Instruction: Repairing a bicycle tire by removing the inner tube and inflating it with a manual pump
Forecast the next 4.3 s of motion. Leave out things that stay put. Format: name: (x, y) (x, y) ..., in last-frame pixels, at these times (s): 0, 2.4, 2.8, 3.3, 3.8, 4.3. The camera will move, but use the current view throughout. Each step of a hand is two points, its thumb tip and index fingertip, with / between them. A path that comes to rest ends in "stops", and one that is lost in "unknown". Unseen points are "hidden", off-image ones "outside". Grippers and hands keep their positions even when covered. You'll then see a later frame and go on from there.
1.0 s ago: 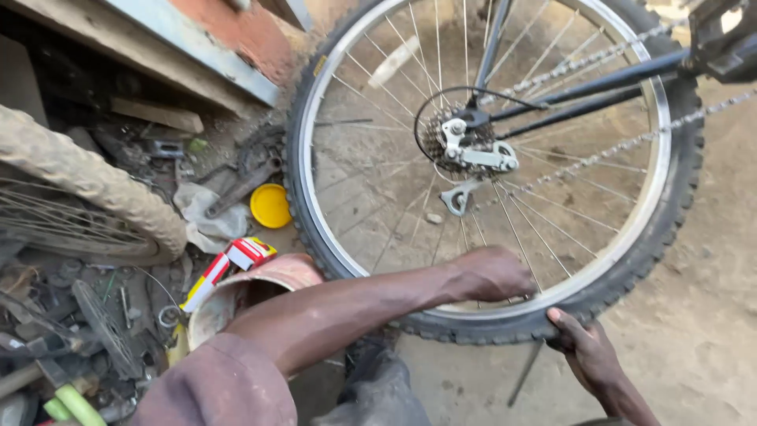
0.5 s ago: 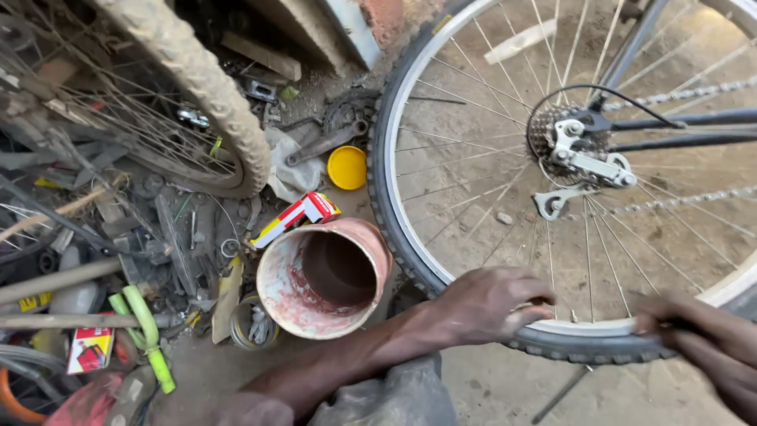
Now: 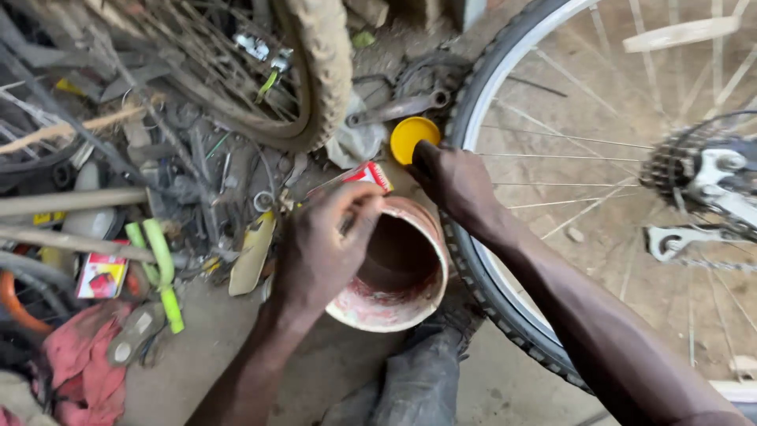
right hand: (418, 175)/(428, 169) outside unknown

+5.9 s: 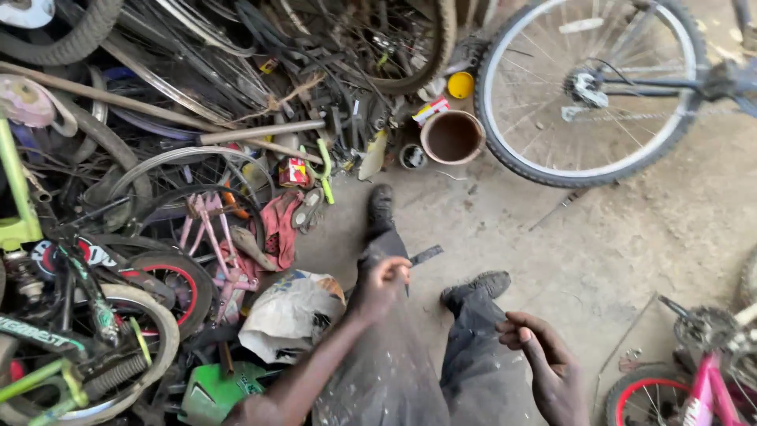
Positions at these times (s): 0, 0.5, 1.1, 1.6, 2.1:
floor pump with beige barrel, black handle and hose: (260, 133) (260, 133) (245, 185) (247, 184) (264, 167)
left hand: (407, 273)/(409, 267) (236, 177)/(223, 160) (190, 210)/(179, 193) (193, 211)/(179, 200) (225, 195)/(196, 194)
right hand: (527, 333)/(513, 317) (410, 258)/(401, 259) (376, 205)/(367, 195) (380, 216)/(373, 203) (376, 189)/(376, 176)

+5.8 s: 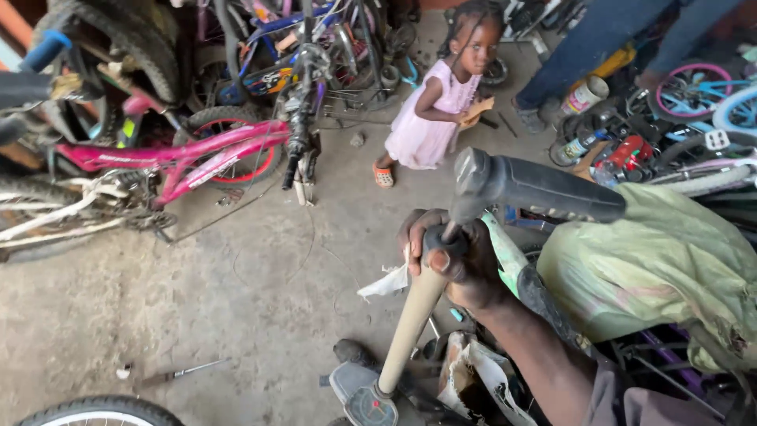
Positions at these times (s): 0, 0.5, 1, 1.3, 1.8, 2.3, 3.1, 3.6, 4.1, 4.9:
floor pump with beige barrel, black handle and hose: (418, 305) (399, 350) (352, 392) outside outside outside outside outside outside outside
small white scrap of plastic: (386, 282) (365, 352) (328, 394) (322, 414) outside outside outside outside outside outside
right hand: (430, 260)/(418, 255) (384, 368)/(383, 339) (350, 402)/(353, 380) (335, 422)/(341, 405) outside outside outside outside outside outside

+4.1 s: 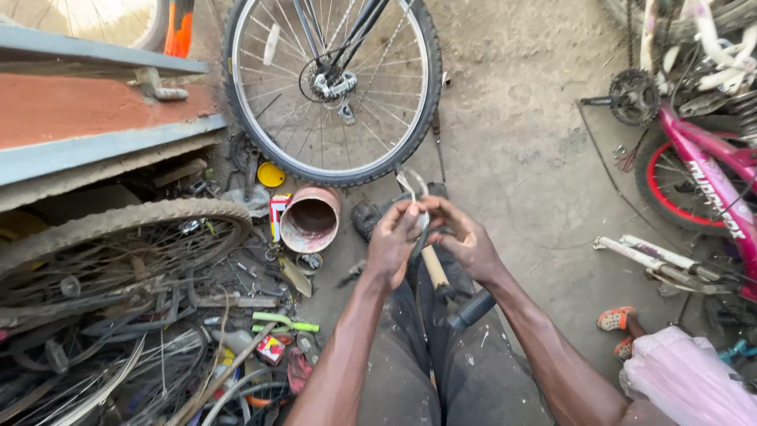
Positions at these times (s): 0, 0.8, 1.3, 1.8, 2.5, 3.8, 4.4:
small white scrap of plastic: (421, 218) (447, 201) (452, 212) (457, 219) (492, 217) (451, 228) hidden
left hand: (415, 206)/(423, 208) (449, 206)/(441, 204) (449, 207)/(446, 206) (448, 210)/(450, 211) (443, 212)/(443, 212) (439, 234)/(445, 236) (428, 237)/(429, 234)
right hand: (432, 238)/(429, 197) (454, 209)/(459, 184) (460, 209)/(460, 196) (462, 213)/(461, 208) (506, 206)/(506, 202) (465, 225)/(453, 194) (433, 235)/(430, 229)

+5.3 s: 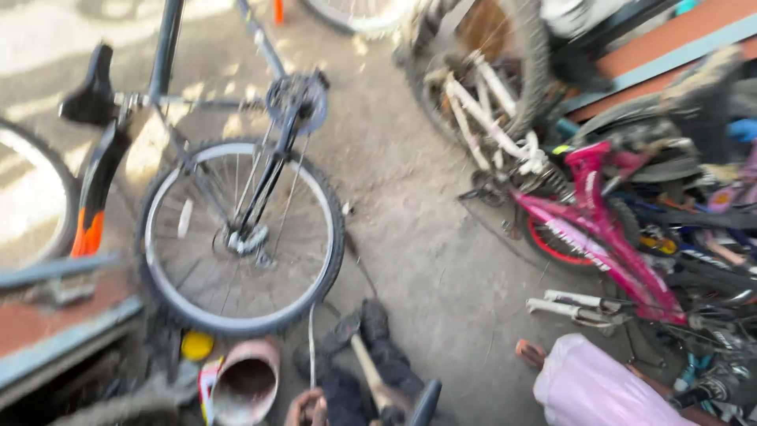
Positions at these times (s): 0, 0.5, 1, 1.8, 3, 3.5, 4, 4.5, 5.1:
floor pump with beige barrel, black handle and hose: (373, 379) (410, 305) (400, 213) (388, 145) (295, 278) stops
left hand: (324, 394)/(317, 385) (339, 401)/(323, 370) (351, 367)/(348, 345) (329, 338)/(335, 318) (201, 425)/(206, 401) (210, 415)/(204, 398) (304, 332)/(312, 330) (299, 331)/(302, 331) (297, 335)/(296, 334)
right hand: (381, 379)/(377, 419) (426, 322)/(428, 303) (414, 228)/(409, 212) (407, 163)/(406, 159) (283, 317)/(281, 314) (278, 314)/(274, 313) (295, 315)/(300, 312) (286, 321)/(294, 319) (284, 329)/(288, 326)

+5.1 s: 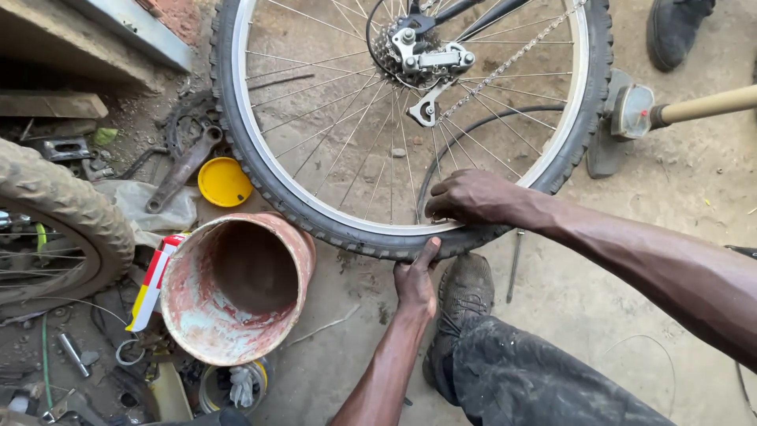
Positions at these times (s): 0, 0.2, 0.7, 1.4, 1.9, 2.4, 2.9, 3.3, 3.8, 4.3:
small white scrap of plastic: hidden hidden (437, 201) (453, 198) (451, 198) (455, 204) hidden hidden hidden hidden
left hand: (440, 240)/(424, 239) (440, 240)/(425, 239) (457, 253)/(439, 245) (444, 208)/(446, 206) (448, 204)/(449, 202) (447, 208)/(449, 207) (444, 205)/(447, 206) (443, 209)/(445, 211) stops
right hand: (436, 214)/(440, 214) (439, 215)/(431, 214) (460, 194)/(447, 187) (463, 189)/(465, 183) (458, 196)/(455, 195) (468, 200)/(467, 200) (462, 198)/(460, 199) (440, 195)/(450, 195) (448, 197)/(453, 197) (439, 195)/(448, 193)

